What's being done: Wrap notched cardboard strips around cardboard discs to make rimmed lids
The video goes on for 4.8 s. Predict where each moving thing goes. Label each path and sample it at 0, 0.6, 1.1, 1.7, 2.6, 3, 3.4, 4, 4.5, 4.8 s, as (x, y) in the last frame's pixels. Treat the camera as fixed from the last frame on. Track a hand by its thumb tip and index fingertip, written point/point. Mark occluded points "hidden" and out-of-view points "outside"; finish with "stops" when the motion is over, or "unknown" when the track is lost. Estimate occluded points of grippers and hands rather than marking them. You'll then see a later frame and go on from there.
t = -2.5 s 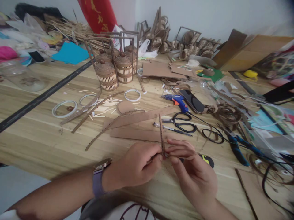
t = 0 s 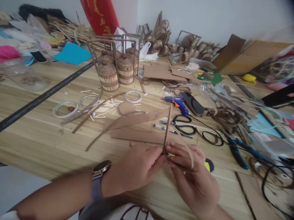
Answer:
corrugated cardboard strip: (166, 134) (165, 138) (164, 139) (169, 141) (167, 141) (166, 144) (164, 146) (166, 147) stops
thin brown paper liner strip: (192, 160) (199, 163) (199, 172) (210, 180) (214, 179) (222, 180) (225, 185) (229, 172) (225, 184) (235, 182)
left hand: (164, 155)/(160, 164) (169, 161)/(162, 166) (164, 157)/(161, 163) (169, 158)/(163, 163) (167, 156)/(162, 162) (166, 159)/(163, 164) (171, 160)/(164, 165) (167, 160)/(161, 165) (169, 158)/(160, 165) (166, 161)/(159, 167)
right hand: (171, 159)/(168, 159) (174, 161)/(173, 163) (173, 158)/(169, 160) (172, 161)/(170, 164) (171, 160)/(170, 164) (175, 159)/(174, 165) (176, 162)/(174, 168) (175, 162)/(177, 165) (170, 160)/(169, 163) (176, 162)/(175, 167)

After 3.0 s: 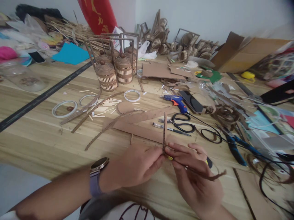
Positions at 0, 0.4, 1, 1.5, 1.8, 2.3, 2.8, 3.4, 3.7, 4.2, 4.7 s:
corrugated cardboard strip: (164, 142) (163, 144) (164, 144) (164, 144) (165, 146) (165, 146) (163, 147) (162, 149) (163, 149) (166, 154) (167, 151)
thin brown paper liner strip: (218, 176) (221, 180) (225, 168) (221, 179) (231, 178) (225, 169) (216, 160) (204, 141) (213, 147) (222, 158) (234, 167)
left hand: (164, 156)/(162, 161) (169, 157)/(162, 163) (165, 157)/(159, 163) (167, 155)/(159, 163) (164, 158)/(158, 164) (168, 156)/(161, 161) (162, 157)/(159, 163) (166, 159)/(159, 170) (167, 161)/(159, 166) (173, 168)/(162, 171) (172, 163)/(162, 162)
right hand: (173, 157)/(172, 162) (174, 160)/(172, 165) (173, 159)/(174, 162) (168, 158)/(167, 161) (174, 159)/(173, 164) (167, 160)/(170, 160) (164, 160)/(167, 153) (166, 158)/(167, 153) (168, 156)/(165, 153) (172, 159)/(170, 161) (174, 158)/(170, 160)

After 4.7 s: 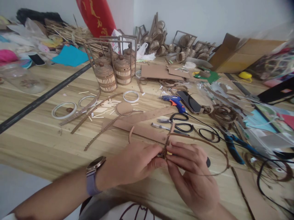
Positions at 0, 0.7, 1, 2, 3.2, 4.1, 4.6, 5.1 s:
thin brown paper liner strip: (227, 164) (231, 164) (228, 166) (234, 173) (238, 164) (251, 183) (236, 166) (249, 177)
left hand: (169, 161)/(160, 162) (168, 159)/(159, 163) (164, 155)/(158, 161) (162, 155)/(158, 161) (161, 158)/(155, 167) (162, 157)/(156, 161) (165, 156)/(156, 161) (163, 154)/(156, 158)

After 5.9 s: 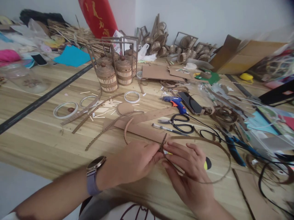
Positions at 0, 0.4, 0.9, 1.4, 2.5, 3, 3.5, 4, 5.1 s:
corrugated cardboard strip: (162, 147) (162, 150) (161, 147) (162, 149) (163, 151) (162, 150) (162, 152) (164, 153) (132, 133)
thin brown paper liner strip: (230, 161) (238, 160) (218, 158) (229, 159) (252, 170) (245, 168) (217, 151) (212, 131) (188, 129)
left hand: (162, 153)/(158, 157) (161, 158)/(157, 161) (163, 153)/(158, 156) (160, 157)/(157, 160) (162, 159)/(156, 163) (164, 155)/(160, 161) (163, 158)/(162, 162) (165, 162)/(161, 165) (164, 155)/(157, 168)
right hand: (168, 157)/(165, 159) (173, 157)/(170, 162) (167, 156)/(167, 160) (173, 157)/(173, 161) (176, 159)/(177, 162) (173, 160)/(174, 163) (165, 159)/(173, 157) (170, 158)/(174, 160) (190, 138)/(192, 137)

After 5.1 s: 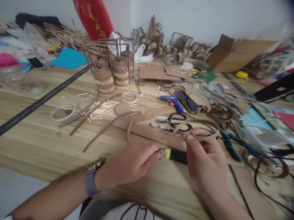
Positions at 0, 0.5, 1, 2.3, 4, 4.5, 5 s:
corrugated cardboard strip: (129, 133) (129, 130) (148, 138) (102, 103) (138, 112) (136, 112) (132, 115)
corrugated cardboard strip: (107, 126) (107, 126) (107, 126) (101, 103) (141, 111) (138, 111) (134, 114)
thin brown paper liner strip: (184, 127) (165, 129) (208, 110) (183, 117) hidden hidden hidden
left hand: (161, 153)/(154, 166) (167, 162)/(154, 163) (143, 145)/(136, 148) (91, 109)/(93, 108) (125, 120)/(125, 124) (126, 120)/(123, 127) (121, 124)/(120, 129)
right hand: (186, 136)/(188, 135) (170, 149)/(166, 157) (207, 120)/(197, 133) (181, 131)/(178, 132) (184, 96)/(187, 95) (189, 92)/(190, 91) unknown

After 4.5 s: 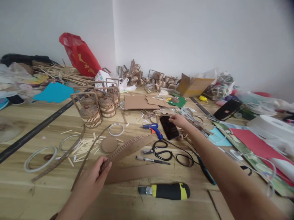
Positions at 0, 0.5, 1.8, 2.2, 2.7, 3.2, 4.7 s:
corrugated cardboard strip: (120, 150) (117, 153) (120, 156) (116, 156) (119, 156) (117, 157) (124, 151)
corrugated cardboard strip: (122, 151) (119, 154) (122, 157) (118, 157) (121, 156) (119, 157) (127, 152)
left hand: (110, 162)/(109, 168) (106, 167)/(105, 172) (107, 171)/(106, 176) (104, 173)/(102, 176) (106, 172)/(104, 174) (105, 173)/(103, 174) (112, 168)/(110, 170)

